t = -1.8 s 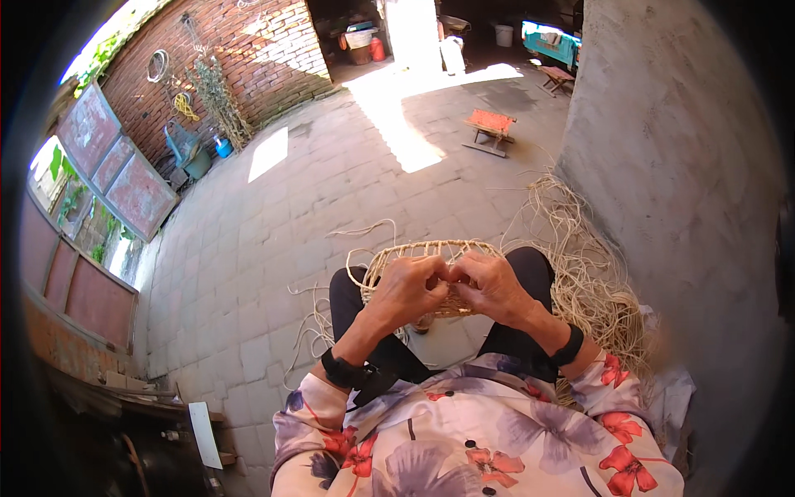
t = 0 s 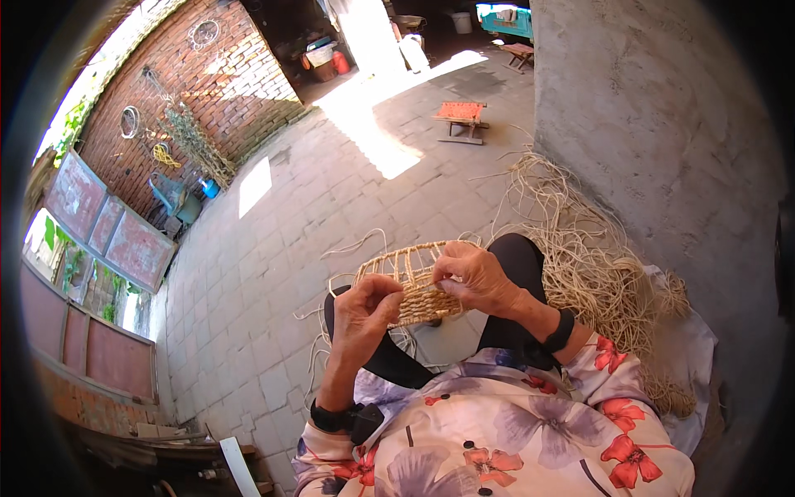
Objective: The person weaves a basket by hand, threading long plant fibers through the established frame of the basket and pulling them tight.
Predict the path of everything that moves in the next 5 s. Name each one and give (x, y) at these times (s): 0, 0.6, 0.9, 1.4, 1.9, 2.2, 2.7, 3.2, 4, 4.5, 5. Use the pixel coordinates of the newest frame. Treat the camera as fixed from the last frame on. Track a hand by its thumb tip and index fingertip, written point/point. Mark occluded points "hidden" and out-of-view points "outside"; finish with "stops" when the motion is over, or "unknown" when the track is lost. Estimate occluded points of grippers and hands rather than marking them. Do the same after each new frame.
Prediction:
long plant fiber weaving strand: (419, 282) (429, 270) (431, 270) (428, 272) (427, 272) (427, 272) (423, 279) (454, 279) (451, 296) (449, 302) (431, 280)
left hand: (398, 296)/(399, 291) (410, 290)/(410, 288) (411, 289)/(411, 287) (410, 291)/(409, 289) (409, 290)/(409, 286) (410, 291)/(410, 287) (412, 300)/(412, 287) (452, 314)/(455, 309) (436, 301)/(434, 300) (444, 309)/(441, 302) (426, 286)/(424, 286)
right hand: (443, 282)/(442, 277) (439, 247)/(433, 227) (436, 258)/(428, 229) (430, 262)/(423, 242) (439, 256)/(434, 235) (431, 263)/(421, 244) (410, 260)/(406, 260) (457, 246)/(453, 237) (463, 296)/(473, 289) (455, 297)/(461, 317) (433, 278)/(440, 282)

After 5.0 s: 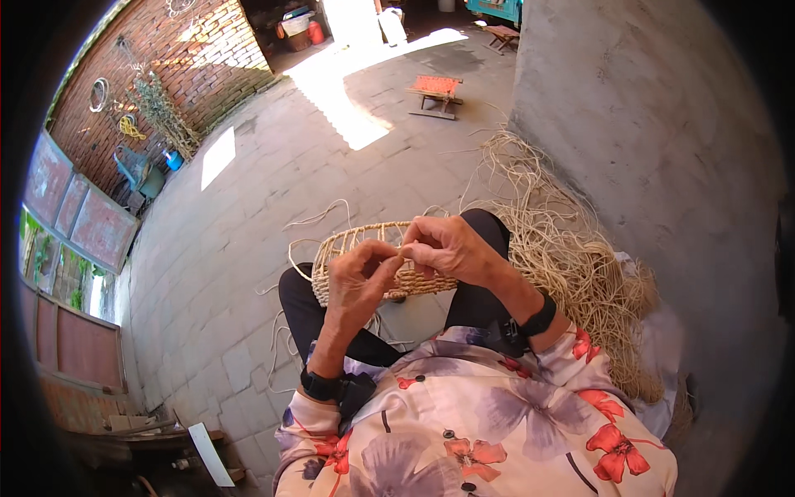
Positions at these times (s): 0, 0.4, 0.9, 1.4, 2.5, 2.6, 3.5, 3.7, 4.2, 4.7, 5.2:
left hand: (398, 258)/(396, 258) (399, 258)/(397, 258) (398, 267)/(397, 264) (393, 269)/(396, 267) (355, 257)/(358, 261) (356, 258)/(360, 259) (387, 251)/(388, 254) (389, 253)/(391, 256) (390, 252)/(394, 259) (390, 253)/(395, 262) (390, 261)/(394, 265)
right hand: (406, 250)/(413, 254) (409, 252)/(409, 253) (410, 260)/(408, 255) (414, 265)/(410, 260) (429, 229)/(428, 231) (428, 231)/(434, 235) (413, 254)/(409, 252) (412, 260)/(409, 256) (411, 263)/(411, 258) (411, 265)/(408, 259) (409, 268)/(405, 262)

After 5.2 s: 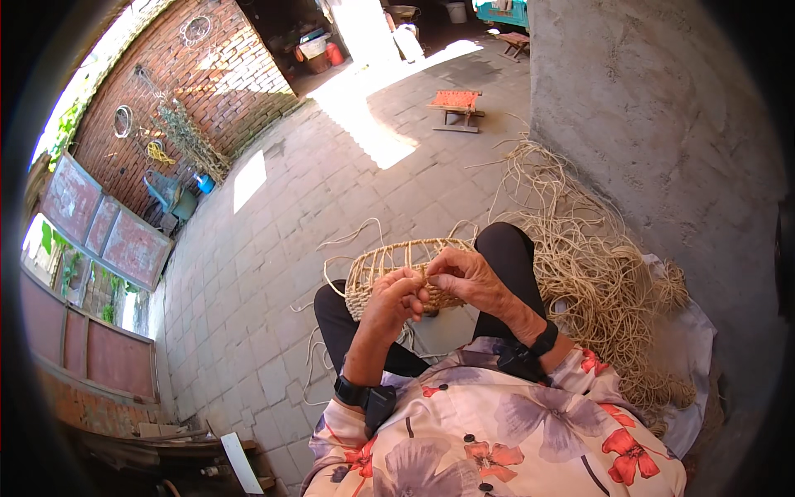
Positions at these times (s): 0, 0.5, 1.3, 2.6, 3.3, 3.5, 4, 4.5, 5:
long plant fiber weaving strand: (425, 272) (427, 272) (433, 276) (427, 268) (428, 270) (428, 275) (428, 270) (407, 268) (430, 285)
left hand: (416, 277)/(420, 281) (417, 276)/(418, 274) (426, 279)/(428, 278) (415, 273)/(418, 275) (425, 283)/(425, 275) (422, 285)/(418, 280) (413, 286)/(417, 277) (364, 266)/(367, 264) (419, 290)/(422, 283)
right hand: (434, 283)/(430, 277) (437, 280)/(436, 276) (437, 280)/(439, 279) (434, 269)/(438, 271) (432, 269)/(436, 273) (431, 271)/(437, 274) (436, 271)/(440, 274) (443, 270)/(447, 272) (441, 283)/(447, 282)

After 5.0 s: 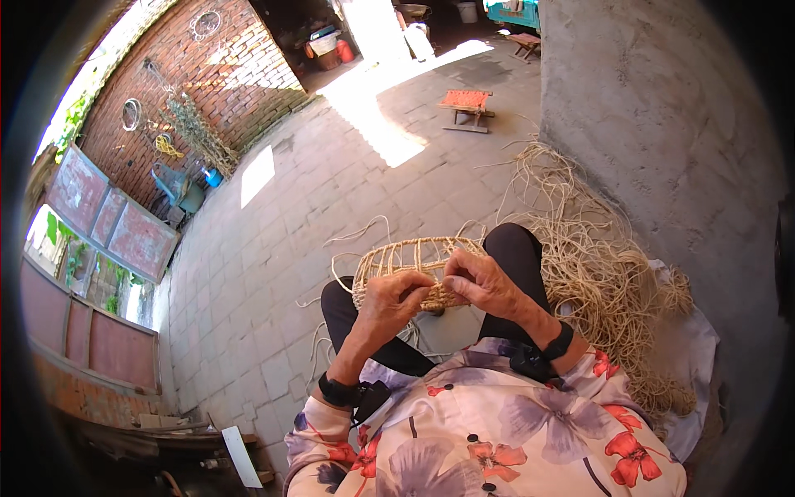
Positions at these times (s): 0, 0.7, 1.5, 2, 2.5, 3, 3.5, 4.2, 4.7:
long plant fiber weaving strand: (437, 285) (424, 270) (426, 265) (421, 271) (425, 279) (422, 275) (422, 283) (426, 285) (429, 285)
left hand: (426, 289)/(429, 282) (414, 278)/(415, 273) (419, 270)/(421, 266) (411, 269)/(411, 267) (420, 275)/(419, 285) (415, 275)/(415, 276) (410, 273)/(423, 294) (416, 280)/(421, 284) (425, 282)/(422, 280)
right hand: (448, 283)/(454, 281) (431, 265)/(437, 263) (430, 261)/(434, 262) (433, 277)/(434, 274) (436, 281)/(432, 276) (430, 282)/(428, 274) (435, 286)/(430, 281) (434, 287)/(434, 284) (435, 285)/(440, 281)

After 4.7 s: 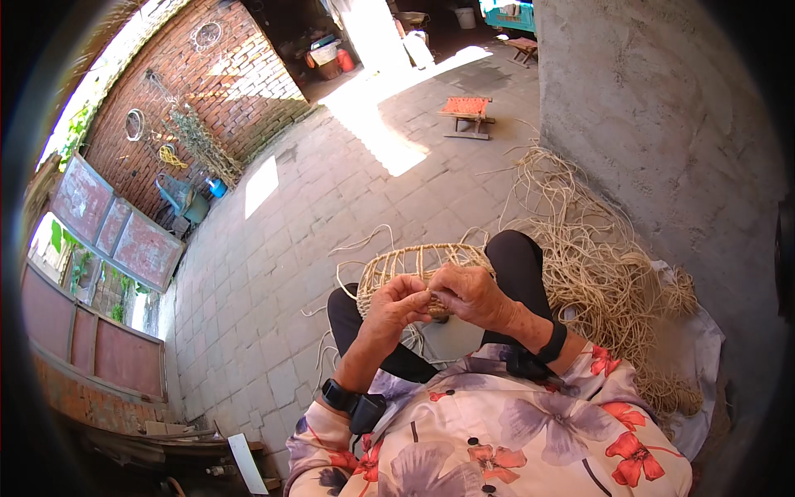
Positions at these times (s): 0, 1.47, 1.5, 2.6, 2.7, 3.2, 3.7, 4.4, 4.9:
long plant fiber weaving strand: (430, 293) (423, 281) (423, 281) (428, 281) (429, 280) (431, 277) (434, 276) (433, 268) (427, 272)
right hand: (437, 293)/(441, 289) (434, 284)/(428, 280) (435, 284)/(429, 281) (435, 286)/(436, 279) (440, 284)/(440, 276) (446, 279)/(445, 273) (442, 277)/(443, 271) (431, 264)/(444, 265) (431, 258)/(436, 259)

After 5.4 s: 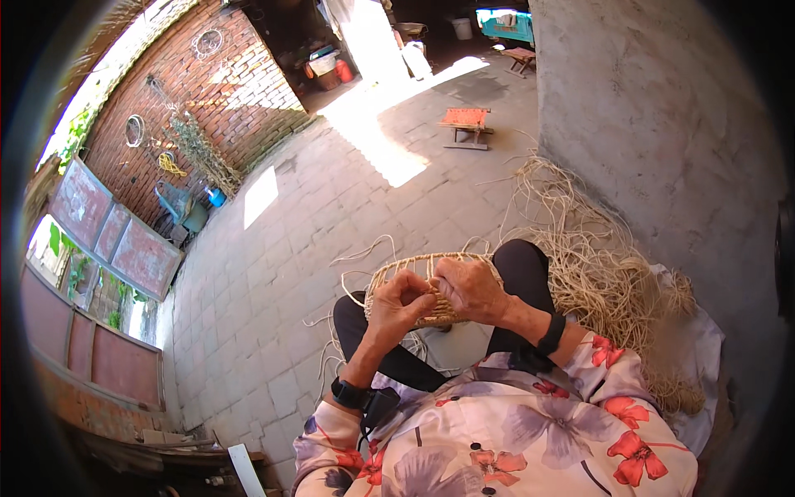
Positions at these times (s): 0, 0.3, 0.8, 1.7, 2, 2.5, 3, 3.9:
right hand: (434, 283)/(443, 280) (430, 268)/(437, 278) (442, 286)/(439, 269) (440, 297)/(437, 292) (442, 296)/(441, 292) (446, 297)/(444, 292) stops

